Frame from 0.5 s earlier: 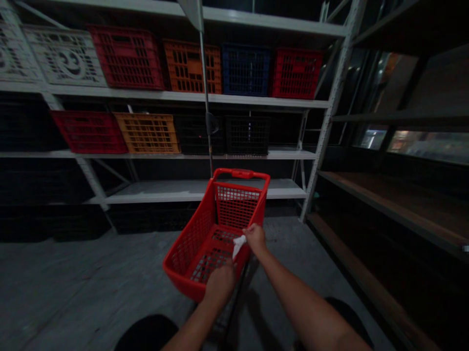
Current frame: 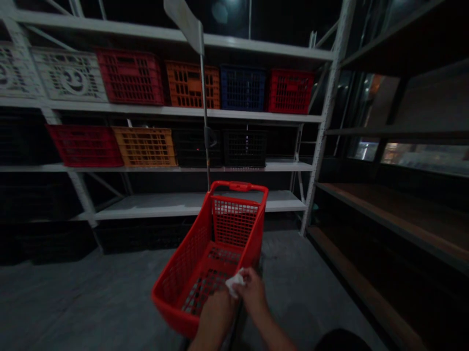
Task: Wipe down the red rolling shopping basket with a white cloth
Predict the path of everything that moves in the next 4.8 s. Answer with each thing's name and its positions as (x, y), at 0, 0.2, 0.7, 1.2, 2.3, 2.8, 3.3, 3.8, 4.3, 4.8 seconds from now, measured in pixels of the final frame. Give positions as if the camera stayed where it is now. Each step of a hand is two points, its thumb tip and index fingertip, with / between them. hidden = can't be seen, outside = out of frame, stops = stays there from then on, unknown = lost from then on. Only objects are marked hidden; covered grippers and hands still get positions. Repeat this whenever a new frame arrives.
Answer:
red rolling shopping basket: (212, 261) (212, 250) (214, 255) (214, 254) (211, 252) (209, 253) (206, 257) (204, 258) (208, 250) (204, 255)
white cloth: (234, 283) (232, 270) (234, 267) (234, 258) (257, 223) (256, 223) (250, 232) (274, 222) (275, 226) (271, 233)
left hand: (231, 287)/(229, 291) (230, 288)/(229, 293) (231, 287)/(225, 294) (224, 290)/(217, 296) (216, 274)/(209, 275) (205, 279)/(198, 278) (194, 282)/(187, 281) (198, 263)/(196, 265) (241, 242)/(234, 247) (242, 245)/(234, 249)
right hand: (237, 272)/(240, 267) (236, 274)/(233, 270) (239, 266)/(233, 264) (239, 259)/(233, 258) (260, 224)/(255, 224) (260, 223)/(255, 222) (254, 236)/(249, 235) (277, 226)/(274, 225) (276, 232)/(275, 229) (273, 236)/(272, 236)

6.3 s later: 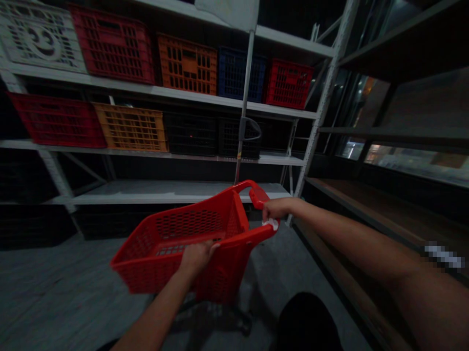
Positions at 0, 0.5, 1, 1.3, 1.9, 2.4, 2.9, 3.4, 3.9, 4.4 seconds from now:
white cloth: (271, 223) (254, 207) (256, 224) (271, 229) (277, 213) (264, 231) (257, 209) (247, 200) (240, 206) (234, 232)
left hand: (218, 243)/(211, 248) (216, 246)/(208, 250) (216, 245)/(209, 249) (219, 244)/(211, 249) (212, 246)/(205, 252) (226, 240)/(222, 232) (245, 242)/(232, 247) (251, 243)/(236, 250) (243, 246)/(232, 253) (238, 245)/(227, 252)
right hand: (262, 210)/(259, 213) (260, 210)/(259, 211) (261, 233)/(254, 232) (274, 235)/(271, 229) (279, 214)/(276, 219) (267, 232)/(265, 224) (260, 215)/(254, 212) (252, 201)/(244, 202) (246, 204)/(242, 208) (236, 228)/(232, 233)

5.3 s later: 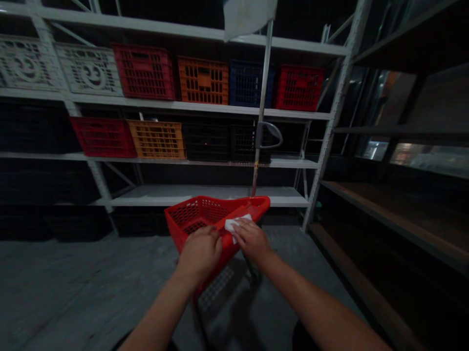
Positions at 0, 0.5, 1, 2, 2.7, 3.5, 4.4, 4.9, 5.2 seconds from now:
white cloth: (235, 223) (250, 205) (249, 210) (245, 222) hidden (256, 215) (238, 216) (242, 220) (256, 212)
left hand: (224, 237)/(222, 239) (227, 235)/(215, 240) (222, 236)/(211, 242) (229, 232)/(218, 237) (227, 231)/(217, 237) (213, 239)/(201, 242) (214, 228)/(200, 222) (208, 229)/(196, 220) (209, 229)/(197, 219)
right hand: (234, 235)/(229, 226) (253, 204)/(251, 208) unknown

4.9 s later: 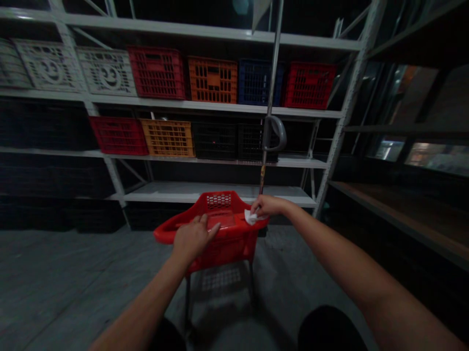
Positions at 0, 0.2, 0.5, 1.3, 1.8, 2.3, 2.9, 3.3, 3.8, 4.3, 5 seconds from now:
red rolling shopping basket: (217, 230) (217, 230) (220, 230) (222, 229) (223, 230) (221, 229) (226, 231) (228, 231) (228, 232) (229, 228) (237, 235)
white cloth: (251, 216) (265, 209) (250, 218) (250, 218) (255, 218) (260, 219) (267, 224) (273, 216) (269, 232) (250, 239) (257, 221)
left hand: (218, 224)/(206, 216) (219, 224)/(207, 214) (222, 224)/(210, 214) (218, 223)/(209, 213) (215, 224)/(207, 214) (216, 223)/(208, 213) (224, 224)/(213, 214) (219, 225)/(211, 213) (256, 235)/(248, 231) (244, 236)/(235, 243) (230, 234)/(225, 242)
right hand: (260, 216)/(253, 218) (269, 209)/(263, 210) (243, 228)/(237, 221) (239, 223)/(236, 218) (262, 220)/(261, 224) (264, 221)/(262, 223) (268, 232)/(265, 220) (273, 217)/(268, 219) (270, 240)/(264, 235) (252, 244)/(246, 236) (256, 222)/(254, 216)

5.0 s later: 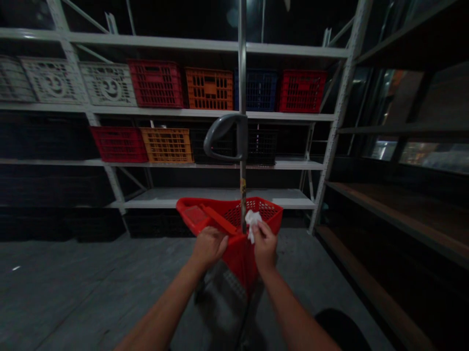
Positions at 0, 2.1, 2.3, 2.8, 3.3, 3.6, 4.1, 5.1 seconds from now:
red rolling shopping basket: (234, 236) (238, 242) (238, 242) (239, 244) (238, 243) (241, 243) (241, 247) (245, 248)
white cloth: (253, 222) hidden (208, 224) (209, 219) (211, 213) (213, 206) (210, 238) (230, 242)
left hand: (227, 235)/(223, 243) (200, 242)/(196, 247) (198, 244)/(194, 250) (199, 247)/(195, 253) (196, 250)/(196, 258) (197, 251)/(196, 258) (199, 246)/(196, 251) (198, 242)/(193, 241)

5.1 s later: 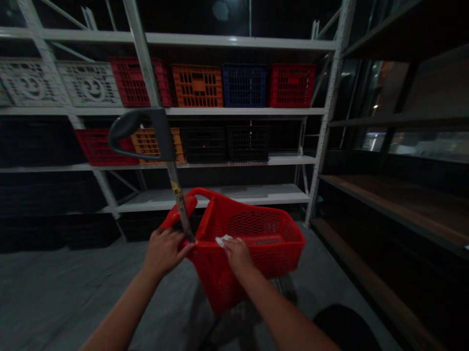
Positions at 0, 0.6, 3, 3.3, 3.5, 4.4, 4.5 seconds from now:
white cloth: (224, 241) (283, 240) hidden hidden hidden (219, 293) (221, 296)
right hand: (225, 248)/(217, 242) (290, 248)/(282, 239) (253, 241)/(254, 239) (242, 199)/(243, 201) (239, 201)/(241, 202) (230, 297)/(229, 282) (227, 307)/(228, 287)

